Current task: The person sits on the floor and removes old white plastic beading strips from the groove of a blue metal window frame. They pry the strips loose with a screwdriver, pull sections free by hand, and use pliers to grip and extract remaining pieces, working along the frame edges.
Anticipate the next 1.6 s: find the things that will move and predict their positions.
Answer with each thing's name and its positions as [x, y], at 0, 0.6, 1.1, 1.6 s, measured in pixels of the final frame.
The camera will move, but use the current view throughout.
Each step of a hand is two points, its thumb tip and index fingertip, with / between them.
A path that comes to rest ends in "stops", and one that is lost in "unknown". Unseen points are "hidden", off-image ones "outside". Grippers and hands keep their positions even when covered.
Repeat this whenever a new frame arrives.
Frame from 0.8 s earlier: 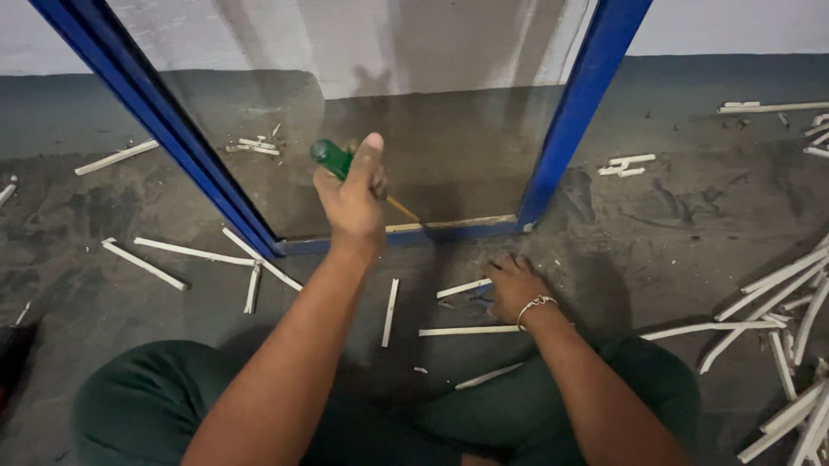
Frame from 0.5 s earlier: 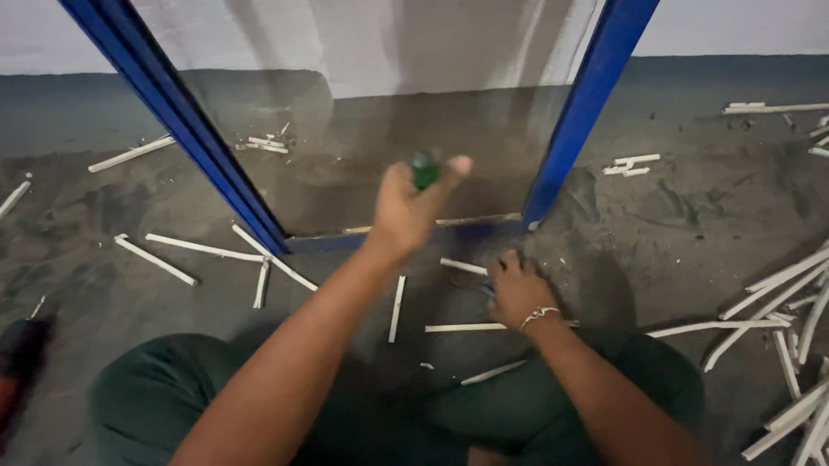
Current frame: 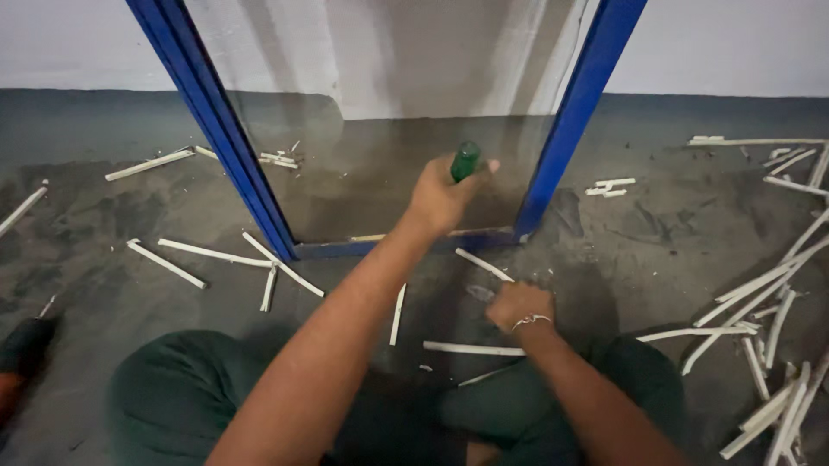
blue-handled pliers: [492, 299] [550, 227] [763, 41] [507, 146]
right hand: [489, 315]/[508, 301] [561, 247]/[574, 232] [600, 86]/[611, 69] [563, 159]/[563, 126]

